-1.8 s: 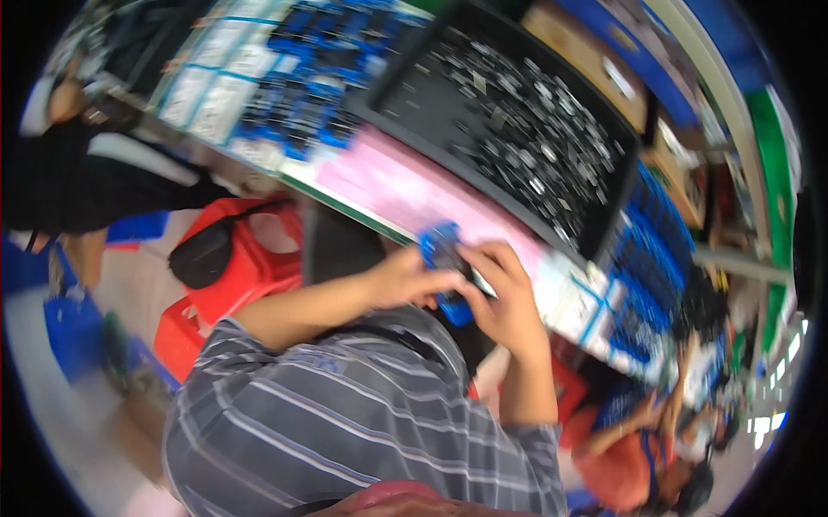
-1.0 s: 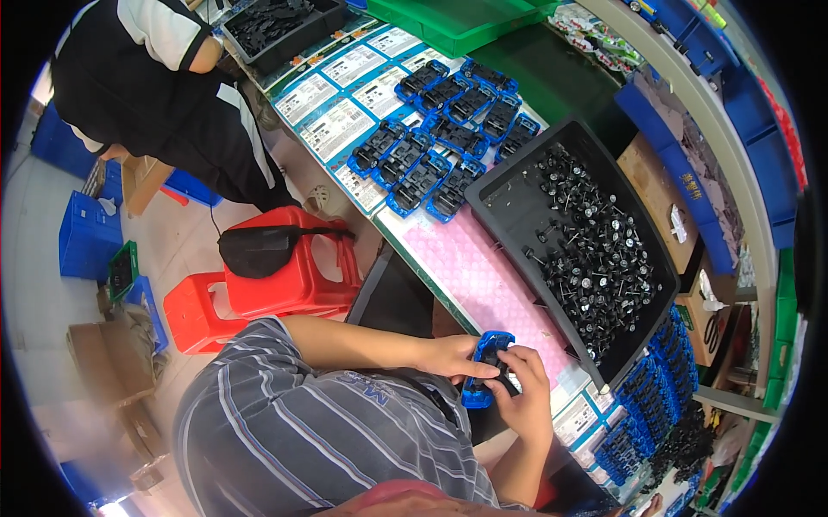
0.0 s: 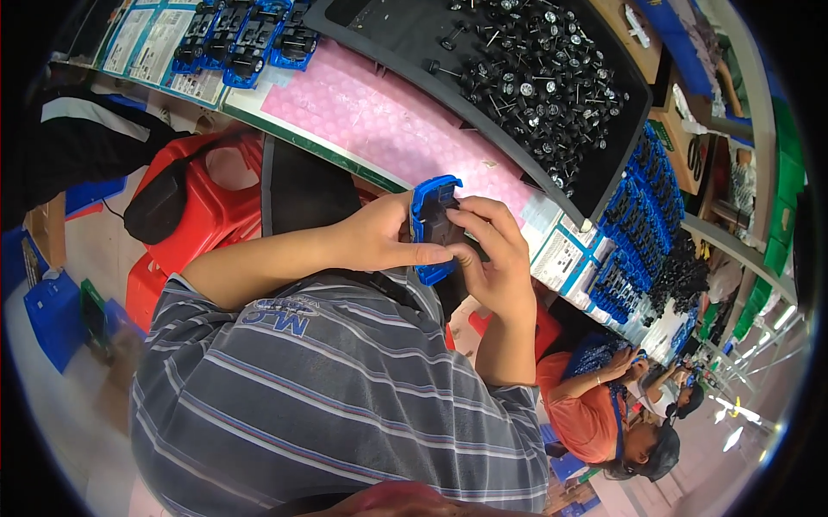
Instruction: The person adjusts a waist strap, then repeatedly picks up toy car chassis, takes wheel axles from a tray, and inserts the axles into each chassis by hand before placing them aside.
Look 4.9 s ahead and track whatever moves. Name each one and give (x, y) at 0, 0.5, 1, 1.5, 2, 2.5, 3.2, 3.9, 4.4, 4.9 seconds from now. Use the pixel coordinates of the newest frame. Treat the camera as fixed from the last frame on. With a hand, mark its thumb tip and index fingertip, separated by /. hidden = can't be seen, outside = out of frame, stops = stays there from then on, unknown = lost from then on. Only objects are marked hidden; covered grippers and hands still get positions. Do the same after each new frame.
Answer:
blue toy car chassis: (435, 229) (431, 223) (426, 218) (422, 211) (423, 216) (424, 208) (416, 181) (426, 185) (414, 184) (414, 182)
left hand: (448, 257)/(459, 217) (444, 245)/(452, 212) (434, 238)/(447, 201) (424, 224)/(435, 202) (422, 241)/(429, 219) (420, 212)/(421, 207) (409, 174)/(422, 162) (419, 173)/(419, 181) (410, 183)/(416, 170) (404, 182)/(420, 164)
right hand: (451, 246)/(455, 213) (448, 237)/(443, 202) (440, 229)/(442, 199) (425, 251)/(441, 195) (429, 248)/(434, 212) (453, 236)/(457, 206) (555, 171)/(570, 163) (428, 218)/(456, 190) (543, 124)/(566, 108) (543, 119)/(553, 112)

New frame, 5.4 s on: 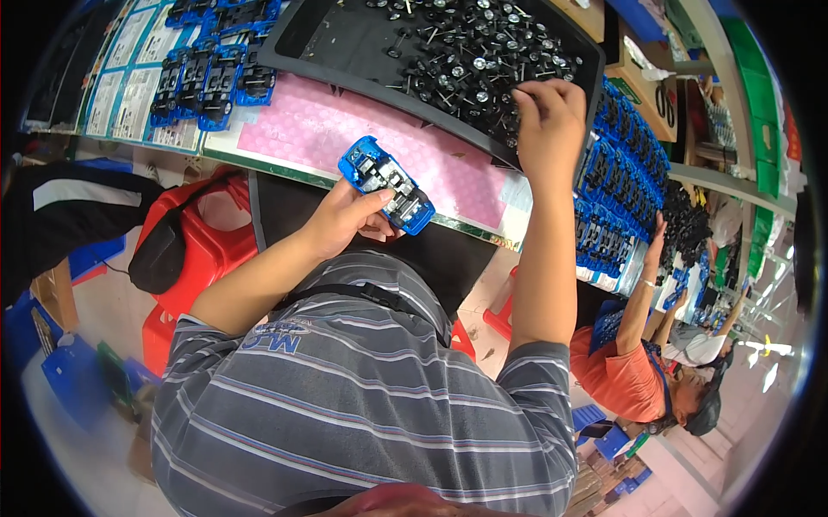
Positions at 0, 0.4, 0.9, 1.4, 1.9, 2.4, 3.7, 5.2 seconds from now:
blue toy car chassis: (386, 185) (391, 192) (375, 195) (152, 100) (140, 97) (150, 92) stops
blue toy car chassis: hidden (550, 227) (550, 227) (550, 227) (561, 225) (491, 193) (410, 189) (398, 183)
black wheel axle: (410, 209) (406, 216) (401, 225) (169, 121) hidden hidden hidden hidden
black wheel axle: (524, 98) (392, 173) (374, 176) (144, 81) hidden hidden hidden hidden
left hand: (391, 191)/(395, 179) (409, 204)/(412, 182) (390, 209)/(395, 186) (145, 94)/(148, 88) (127, 88)/(132, 88) (387, 207)/(415, 176) (407, 210)/(410, 179) (405, 203)/(410, 179)
right hand: (522, 90)/(527, 88) (399, 165)/(414, 159) (401, 190)/(415, 160) (541, 235)/(547, 229) (538, 260)/(551, 255) (459, 256)/(479, 250) (448, 219)/(469, 202) (506, 151)/(514, 140)

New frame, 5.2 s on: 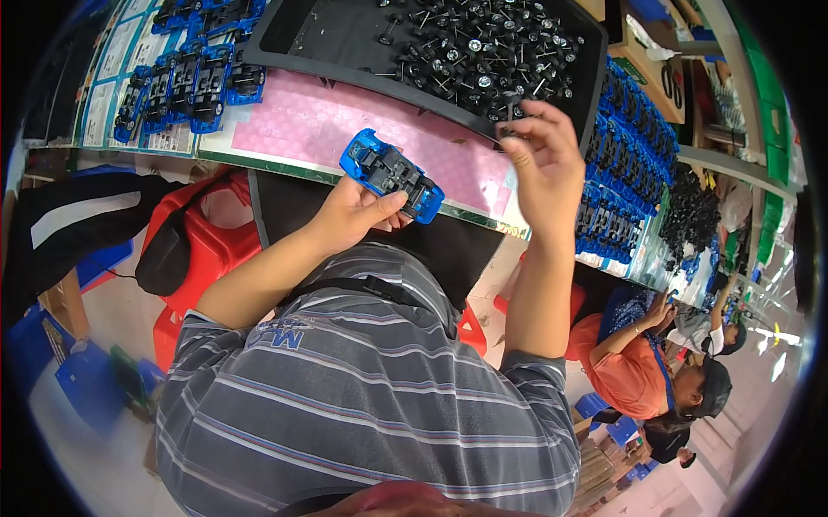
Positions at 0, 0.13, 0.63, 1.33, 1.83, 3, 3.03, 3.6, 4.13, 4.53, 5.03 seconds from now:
blue toy car chassis: (392, 176) (392, 177) (387, 203) (387, 202) (390, 208) (395, 187) (397, 188) (375, 190) (136, 127) (126, 114) (134, 111)
black wheel axle: (508, 120) (471, 142) (429, 186) (424, 192) (423, 190) (396, 178) (392, 177) (363, 161) (124, 112) hidden hidden
left hand: (404, 194)/(409, 168) (402, 199)/(401, 159) (398, 235)/(415, 175) (391, 227)/(408, 179) (393, 235)/(413, 183) (405, 216)/(408, 178) (407, 217)/(409, 181) (371, 205)/(379, 169) (121, 128)/(127, 124) (117, 107)/(122, 104) (297, 144)/(295, 135)
right hand: (507, 136)/(515, 124) (474, 161)/(478, 143) (431, 205)/(435, 190) (429, 215)/(427, 201) (425, 216)/(421, 206) (397, 201)/(421, 157) (385, 199)/(408, 156) (400, 187)/(420, 152) (482, 165)/(482, 161) (560, 221)/(568, 216) (560, 261)/(567, 254)

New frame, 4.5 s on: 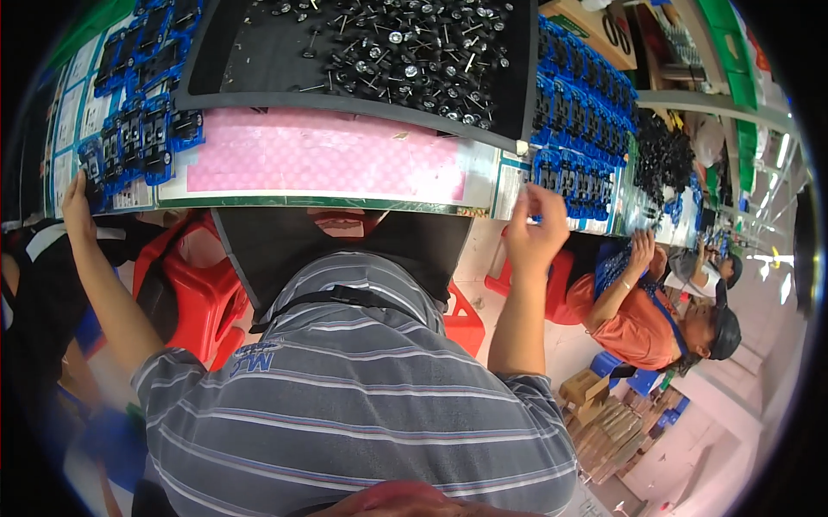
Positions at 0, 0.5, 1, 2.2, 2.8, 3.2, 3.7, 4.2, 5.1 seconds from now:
blue toy car chassis: (543, 174) (542, 205) (370, 212) (335, 213) (342, 196) (345, 199) (336, 200) (357, 200) (156, 187)
black wheel axle: hidden hidden hidden (495, 148) (374, 210) (375, 212) (370, 212) (299, 202) (192, 191)
black wheel axle: hidden hidden hidden hidden hidden (479, 78) (487, 91) (350, 185) (137, 175)
left hand: (82, 170)/(86, 166) (248, 175)/(245, 167) (373, 215)/(381, 172) (374, 204)/(373, 186) (362, 205)/(356, 163) (362, 207)/(356, 164) (357, 208)/(350, 164) (383, 226)/(382, 171) (150, 182)/(150, 161)
right hand: (525, 196)/(532, 189) (536, 235)/(541, 227) (499, 116)/(510, 114) (505, 140)/(500, 126) (376, 223)/(388, 188) (466, 78)/(480, 59) (472, 95)/(484, 76) (343, 206)/(361, 157) (541, 176)/(550, 171)

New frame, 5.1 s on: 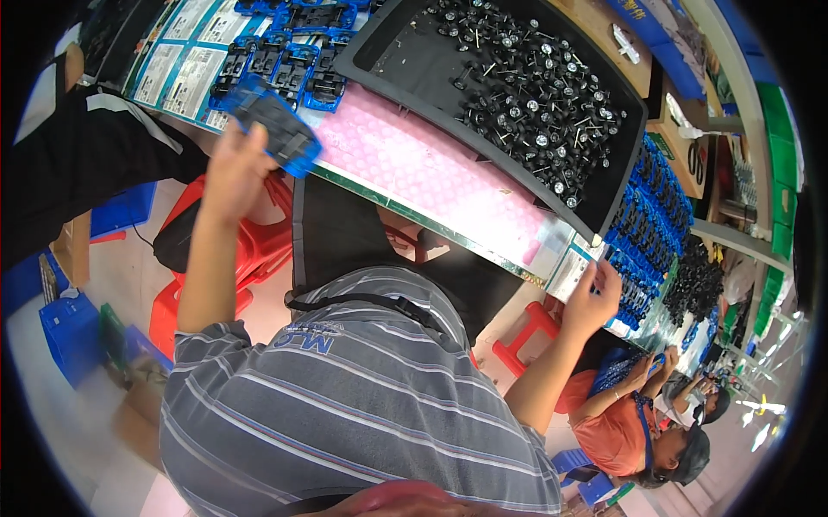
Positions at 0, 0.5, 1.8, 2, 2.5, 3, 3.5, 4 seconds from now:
blue toy car chassis: (272, 125) (181, 83) (206, 77) stops
blue toy car chassis: (611, 282) (611, 282) (427, 201) (418, 209) (434, 195) (436, 202) (430, 201) (448, 213)
black wheel axle: hidden hidden hidden (579, 145) (603, 178) (471, 224) (463, 222) (480, 235)
black wheel axle: hidden hidden hidden hidden hidden hidden (562, 164) (470, 204)
left hand: (260, 118)/(264, 99) (171, 75)/(184, 71) (441, 212)/(455, 188) (431, 217)/(442, 195) (447, 212)/(457, 196) (453, 220)/(460, 200) (447, 217)/(452, 208) (463, 235)/(469, 218)
right hand: (596, 264)/(604, 261) (586, 298)/(597, 291) (590, 160)/(601, 145) (577, 151)/(585, 139) (592, 181)/(598, 179) (479, 240)/(507, 209) (563, 161)/(572, 160) (469, 234)/(480, 214)

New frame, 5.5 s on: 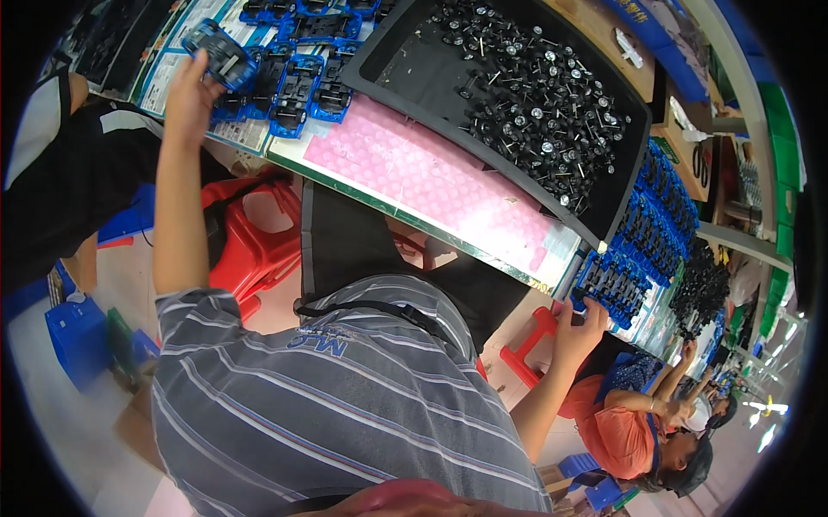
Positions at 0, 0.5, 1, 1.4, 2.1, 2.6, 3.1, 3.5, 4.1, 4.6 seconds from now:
blue toy car chassis: (220, 54) (217, 11) (378, 140) (407, 184) (427, 195) (427, 196) (415, 193) (366, 147) (209, 21) (234, 3)
black wheel axle: (234, 69) (288, 105) (381, 174) (409, 218) (427, 230) (428, 230) (416, 222) (373, 180) hidden hidden
black wheel axle: (203, 40) (266, 55) (372, 97) (405, 143) (431, 159) (429, 162) (416, 153) (360, 110) hidden hidden
left hand: (203, 52)/(214, 47) (205, 8)/(214, 10) (361, 125)/(374, 109) (403, 188)/(407, 155) (428, 207)/(426, 169) (430, 208)/(432, 170) (414, 199)/(420, 169) (366, 151)/(372, 121) (211, 17)/(207, 16) outside/(234, 2)
right hand: (574, 302)/(589, 299) (574, 303)/(585, 302) (447, 235)/(465, 206) (426, 234)/(433, 199) (435, 239)/(436, 208) (436, 236)/(438, 208) (426, 249)/(432, 211) (490, 221)/(495, 210) (487, 217)/(490, 209) (494, 219)/(496, 213)

